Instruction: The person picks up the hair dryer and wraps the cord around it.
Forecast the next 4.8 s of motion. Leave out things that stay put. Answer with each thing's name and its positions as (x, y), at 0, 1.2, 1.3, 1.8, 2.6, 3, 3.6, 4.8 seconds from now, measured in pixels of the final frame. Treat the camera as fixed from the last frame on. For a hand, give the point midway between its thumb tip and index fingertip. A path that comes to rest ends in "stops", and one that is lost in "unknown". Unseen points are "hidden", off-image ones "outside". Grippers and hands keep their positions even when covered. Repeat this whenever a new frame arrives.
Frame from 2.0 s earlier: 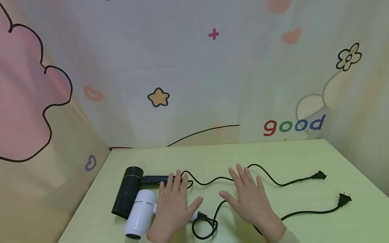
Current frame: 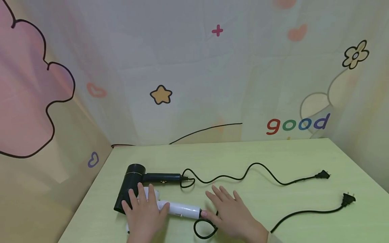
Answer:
white hair dryer with black cord: (156, 204) (157, 207) (157, 207) (158, 194) (167, 181) (168, 177) (168, 168) (190, 187)
left hand: (163, 189) (153, 200) (154, 202) (155, 191) (162, 177) (164, 174) (164, 167) (187, 180)
right hand: (206, 196) (225, 222) (223, 224) (226, 205) (225, 198) (212, 229) (225, 219) (230, 186)

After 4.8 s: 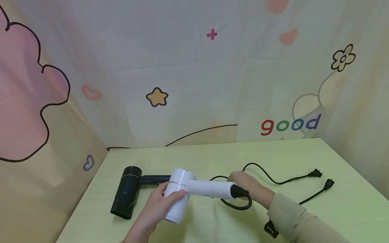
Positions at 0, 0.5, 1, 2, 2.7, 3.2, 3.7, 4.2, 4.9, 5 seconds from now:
white hair dryer with black cord: (187, 187) (188, 197) (185, 199) (177, 186) (172, 177) (167, 169) (163, 165) (160, 163) (157, 163) (157, 164)
left hand: (184, 181) (186, 188) (183, 189) (173, 180) (169, 172) (163, 166) (159, 164) (157, 162) stops
right hand: (226, 187) (231, 168) (229, 160) (224, 164) (221, 182) (217, 206) (217, 214) (218, 221) (219, 215) (219, 214)

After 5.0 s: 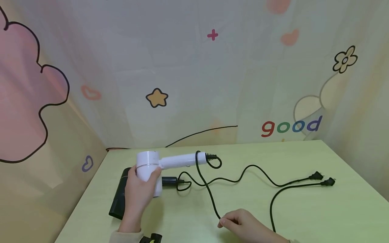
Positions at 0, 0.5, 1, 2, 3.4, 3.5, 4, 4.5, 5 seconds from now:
white hair dryer with black cord: (156, 165) (157, 165) (163, 168) (167, 181) (169, 181) (168, 180) (167, 178) (165, 174) (165, 174)
left hand: (153, 163) (155, 162) (159, 165) (165, 174) (165, 174) (164, 173) (162, 172) (161, 169) (162, 169)
right hand: (219, 217) (219, 209) (222, 195) (236, 168) (232, 180) (231, 184) (221, 203) (212, 206) (211, 197)

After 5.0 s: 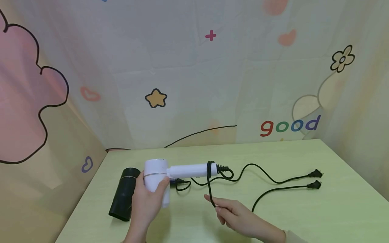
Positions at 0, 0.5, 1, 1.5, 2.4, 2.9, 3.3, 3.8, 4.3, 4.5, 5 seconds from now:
white hair dryer with black cord: (165, 173) (169, 176) (172, 180) (174, 184) (176, 189) (176, 188) (176, 187) (174, 184) (170, 180) (167, 178) (163, 175)
left hand: (161, 169) (165, 172) (169, 175) (172, 177) (173, 180) (173, 179) (172, 179) (169, 176) (164, 174) (162, 173) (157, 170)
right hand: (210, 197) (218, 197) (225, 187) (230, 178) (234, 170) (235, 170) (233, 177) (230, 184) (221, 193) (219, 194) (216, 196)

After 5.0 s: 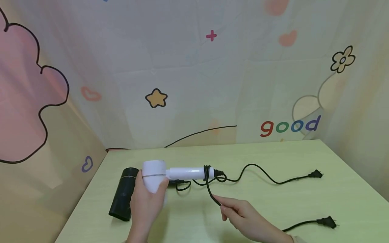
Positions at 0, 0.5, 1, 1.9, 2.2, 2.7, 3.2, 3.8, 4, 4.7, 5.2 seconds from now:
white hair dryer with black cord: (163, 175) (157, 170) (159, 168) (162, 170) (164, 172) (167, 174) (171, 179) (173, 184) (173, 185) (174, 186) (170, 181)
left hand: (158, 170) (152, 166) (154, 165) (159, 167) (159, 168) (163, 170) (167, 172) (171, 176) (172, 177) (170, 179) (165, 175)
right hand: (216, 196) (217, 196) (212, 195) (218, 190) (220, 186) (223, 180) (228, 172) (235, 162) (235, 161) (230, 167) (223, 176)

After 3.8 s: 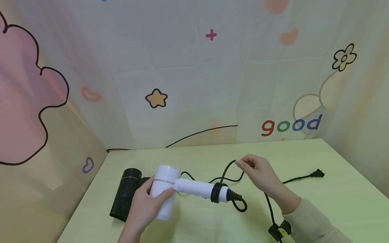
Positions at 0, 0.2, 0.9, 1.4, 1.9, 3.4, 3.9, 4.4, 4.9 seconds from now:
white hair dryer with black cord: (173, 184) (174, 186) (175, 187) (171, 182) (169, 177) (162, 172) stops
left hand: (172, 177) (172, 178) (170, 179) (165, 175) (164, 173) (157, 169) stops
right hand: (236, 162) (236, 161) (231, 167) (224, 176) (217, 186) (210, 201) (212, 192) (212, 185) (219, 189)

